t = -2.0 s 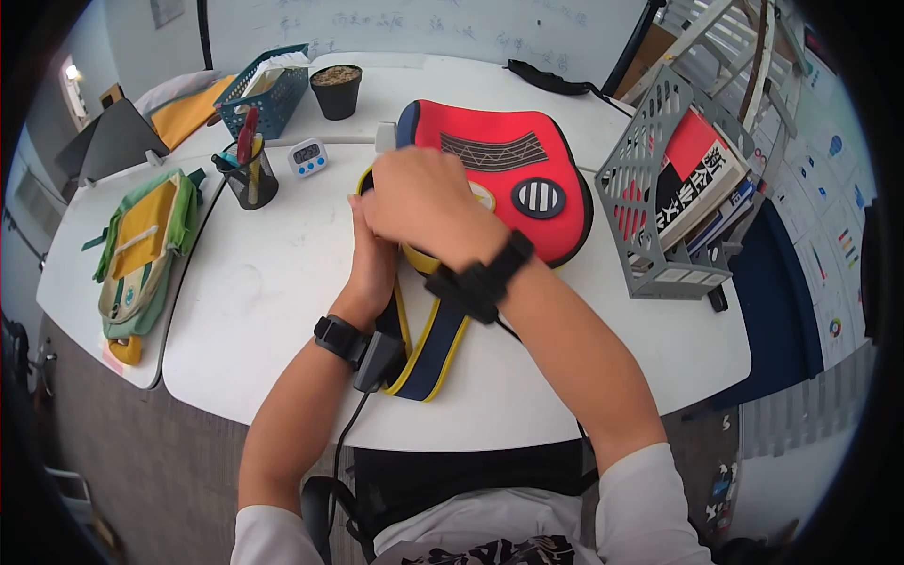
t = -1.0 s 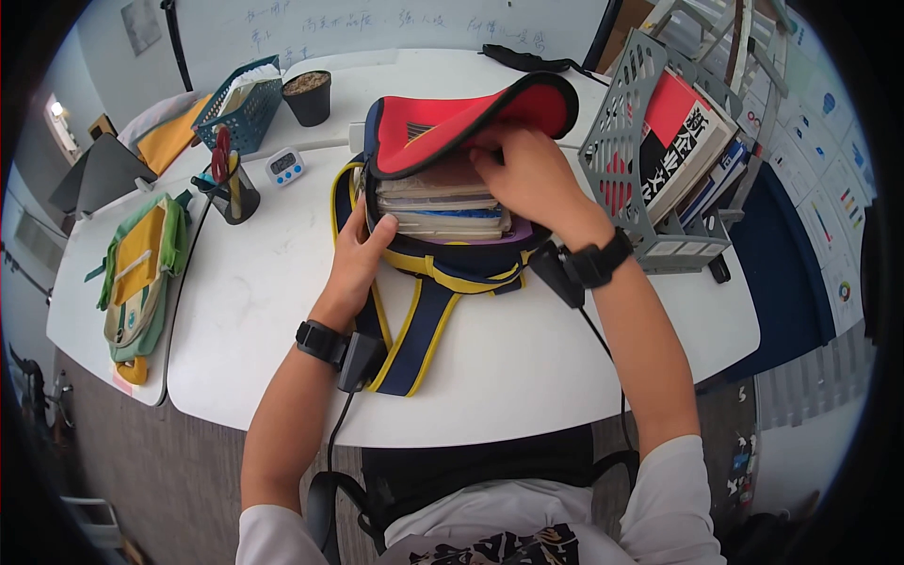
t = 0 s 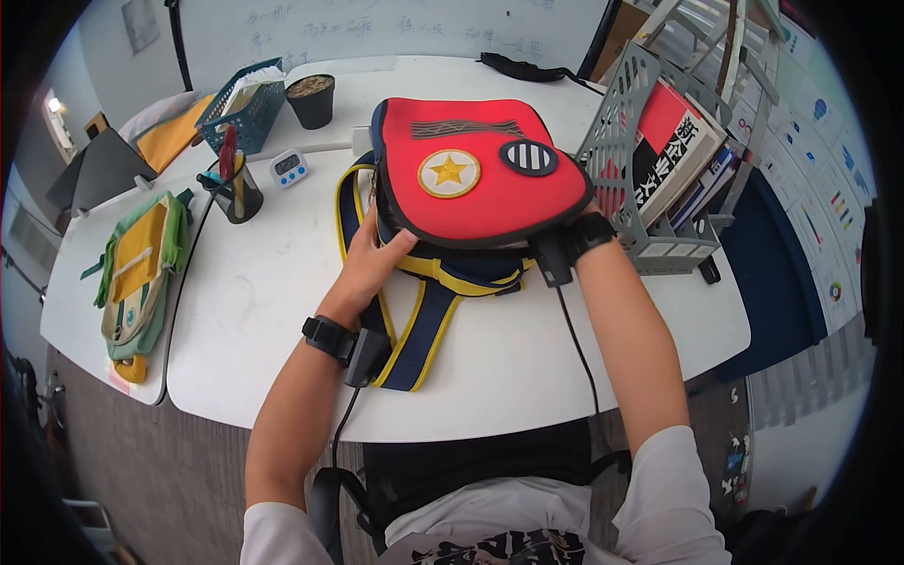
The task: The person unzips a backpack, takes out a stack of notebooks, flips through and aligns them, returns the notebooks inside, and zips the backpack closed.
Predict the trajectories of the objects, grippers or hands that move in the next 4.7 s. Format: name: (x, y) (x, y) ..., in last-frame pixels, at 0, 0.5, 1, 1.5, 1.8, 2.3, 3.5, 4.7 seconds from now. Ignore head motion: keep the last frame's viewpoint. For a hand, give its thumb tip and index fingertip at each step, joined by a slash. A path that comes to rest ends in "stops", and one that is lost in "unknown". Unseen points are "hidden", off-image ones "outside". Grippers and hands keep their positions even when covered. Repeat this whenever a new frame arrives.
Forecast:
red and navy backpack: (475, 181) (474, 177) (473, 189) (477, 174) (473, 174) (472, 157) (499, 102) (499, 102)
stack of notebooks: (451, 221) (454, 228) (446, 236) (437, 246) (487, 331) (503, 288) (466, 209) (478, 251)
left hand: (418, 229)/(397, 191) (431, 252)/(392, 183) (429, 258)/(390, 187) (413, 239)/(376, 185) (402, 227)/(383, 197) (349, 192)/(366, 188) (447, 259)/(417, 199) (446, 261)/(425, 202)
right hand: (522, 159)/(510, 146) (523, 160)/(516, 136) (525, 170)/(505, 158) (560, 169)/(544, 158) (576, 332)/(544, 285) (565, 279)/(536, 260) (504, 264)/(535, 182) (517, 251)/(535, 243)

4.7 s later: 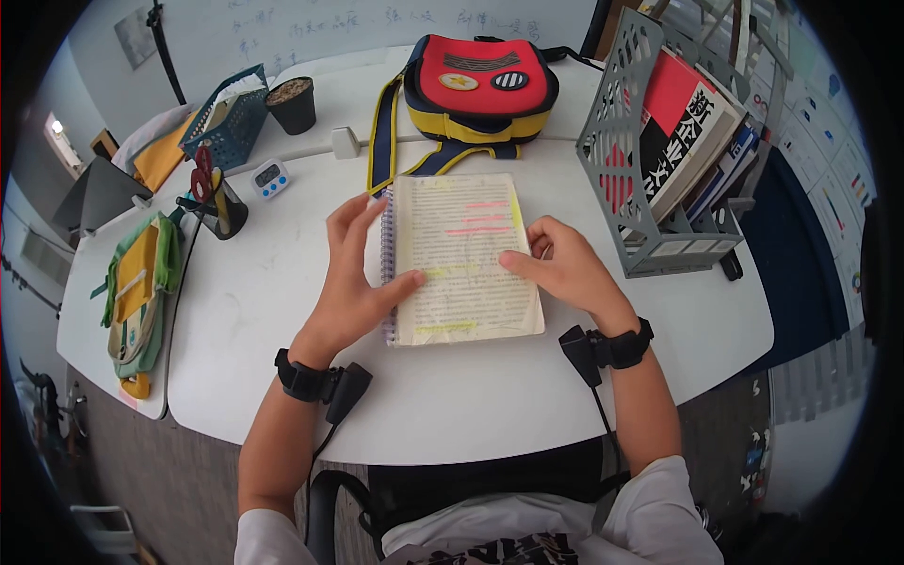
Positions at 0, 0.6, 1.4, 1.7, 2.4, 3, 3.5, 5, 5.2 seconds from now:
left hand: (418, 276)/(392, 211) (408, 285)/(414, 246) (417, 289)/(435, 280) (366, 250)/(417, 249) (416, 272)/(395, 211) (414, 281)/(429, 237) stops
right hand: (502, 260)/(526, 246) (501, 263)/(526, 259) (517, 254)/(508, 250) (481, 317)/(450, 273) (515, 252)/(518, 244) (501, 270)/(518, 264) (502, 276)/(514, 266) (493, 285)/(487, 261) (487, 290)/(483, 257)

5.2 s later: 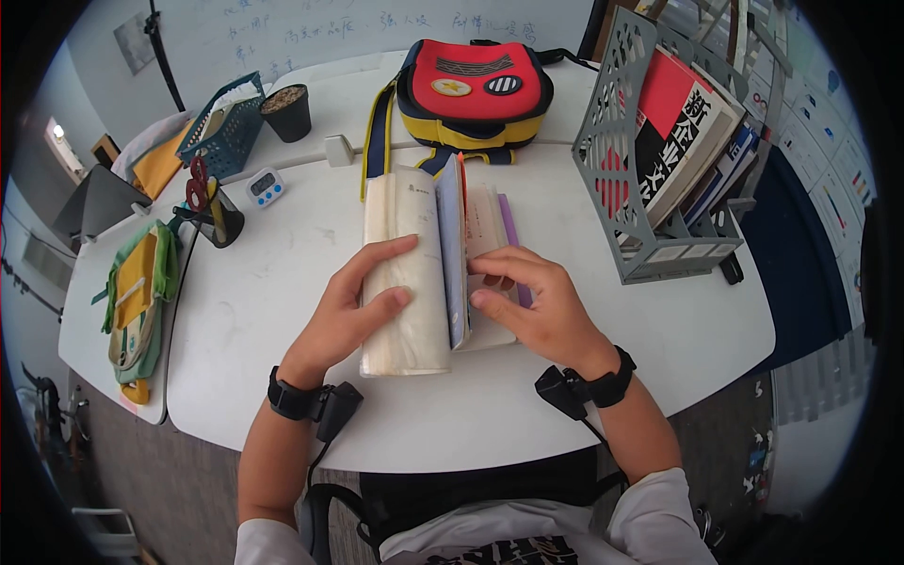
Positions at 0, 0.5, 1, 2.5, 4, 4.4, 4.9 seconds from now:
stack of notebooks: (442, 270) (445, 271) (445, 270) (455, 282) (428, 281) (414, 288) (380, 248)
left hand: (406, 291)/(416, 242) (408, 294)/(417, 246) (409, 293)/(418, 246) (381, 266)/(364, 256) (375, 272)/(366, 268) (374, 273)/(369, 273) (314, 231)/(339, 229)
right hand: (474, 301)/(471, 267) (480, 300)/(485, 241) (491, 277)/(496, 247) (501, 259)/(498, 268) (510, 277)/(508, 260) (488, 299)/(500, 269) (497, 284)/(517, 272)

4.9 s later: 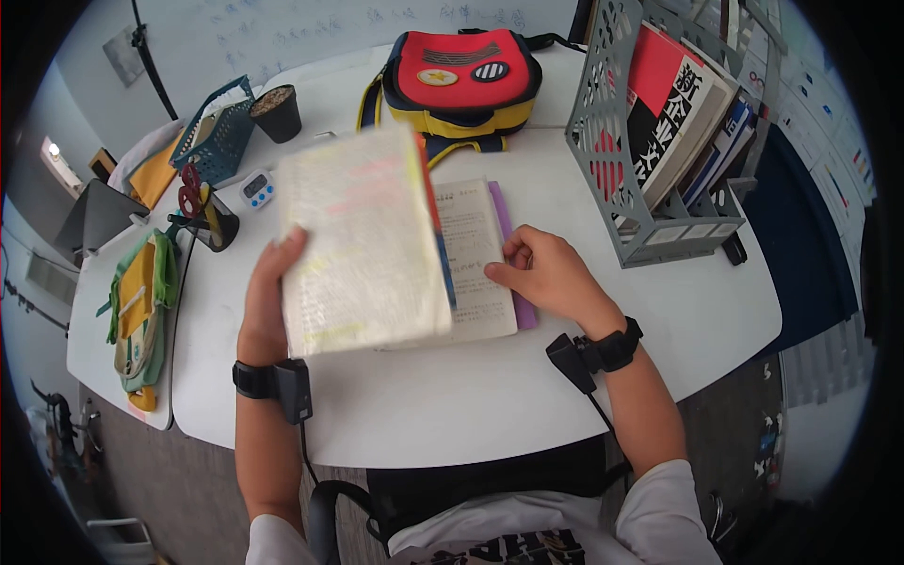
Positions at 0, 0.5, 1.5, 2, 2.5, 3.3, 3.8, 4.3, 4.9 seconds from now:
stack of notebooks: (367, 243) (281, 191) (438, 270) (444, 287) (433, 228) (432, 240) (437, 241) (432, 244) (419, 253)
left hand: (300, 229)/(327, 226) (235, 237)/(260, 219) (380, 256)/(374, 267) (395, 280)/(385, 266) (404, 298)/(303, 205) (409, 325)/(354, 216) (408, 303)/(361, 214) (400, 297)/(354, 214) (385, 288)/(369, 227)
right hand: (489, 273)/(511, 261) (489, 273)/(508, 264) (513, 224)/(513, 230) (484, 252)/(492, 250) (490, 284)/(505, 203) (469, 307)/(499, 190) (507, 258)/(504, 193) (511, 342)/(506, 198) (486, 249)/(486, 206)

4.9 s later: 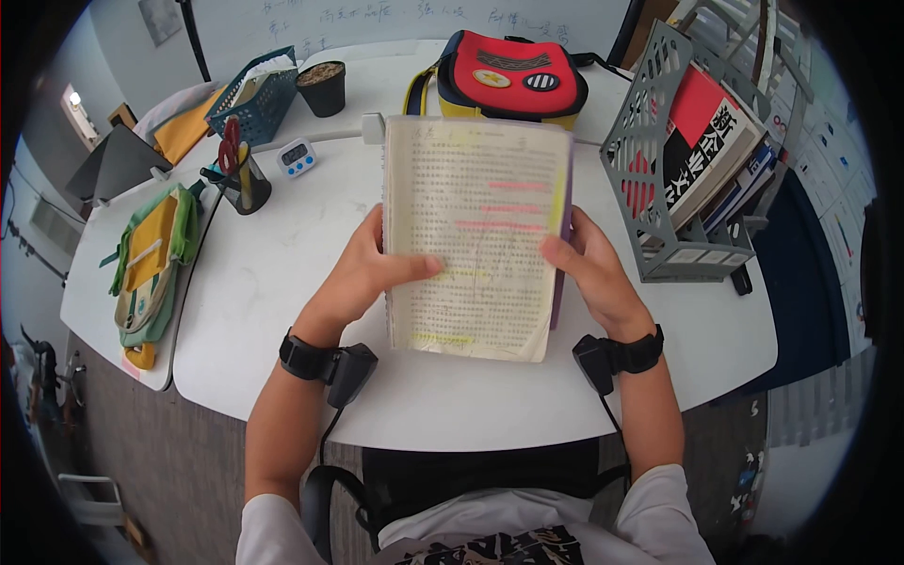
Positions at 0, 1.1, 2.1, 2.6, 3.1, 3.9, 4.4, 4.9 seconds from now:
red and navy backpack: (511, 81) (511, 81) (518, 57) (528, 72) (575, 182) (602, 152) (559, 173) (541, 181)
stack of notebooks: (475, 237) (470, 209) (615, 160) (587, 216) (576, 211) (532, 193) (518, 218) hidden
left hand: (442, 266)/(422, 208) (432, 222)/(433, 221) (478, 106)/(494, 86) (500, 31)/(489, 26) (580, 92)/(573, 81) (539, 130)/(567, 109) (447, 124)/(460, 109) (435, 144)/(432, 136)
right hand: (544, 241)/(537, 205) (516, 258)/(529, 211) (671, 206)/(655, 179) (685, 258)/(656, 221) (620, 208)/(596, 196) (577, 174)/(563, 164) (570, 262)/(572, 236) (556, 260)/(565, 243)

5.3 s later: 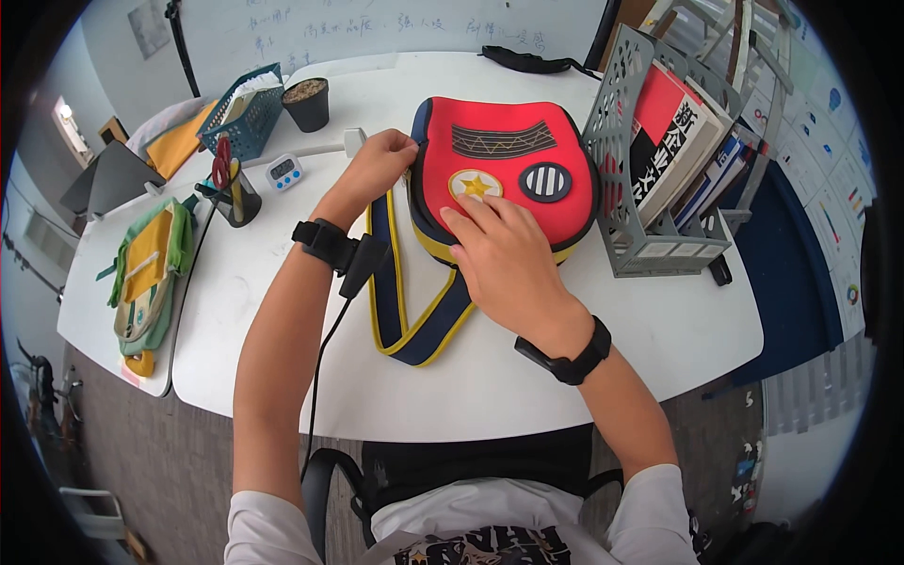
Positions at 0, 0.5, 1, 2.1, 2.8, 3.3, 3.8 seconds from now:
left hand: (414, 148)/(414, 153) (416, 148)/(416, 158) (390, 217)/(407, 201) (433, 194)/(415, 218) (464, 216)/(446, 185) (475, 250)/(492, 218) (447, 298)/(455, 278)
right hand: (461, 250)/(457, 214) (473, 260)/(459, 217) (466, 250)/(457, 213) (598, 236)/(604, 234) (611, 213)/(615, 211) (597, 154)/(602, 146) (559, 286)/(566, 266)

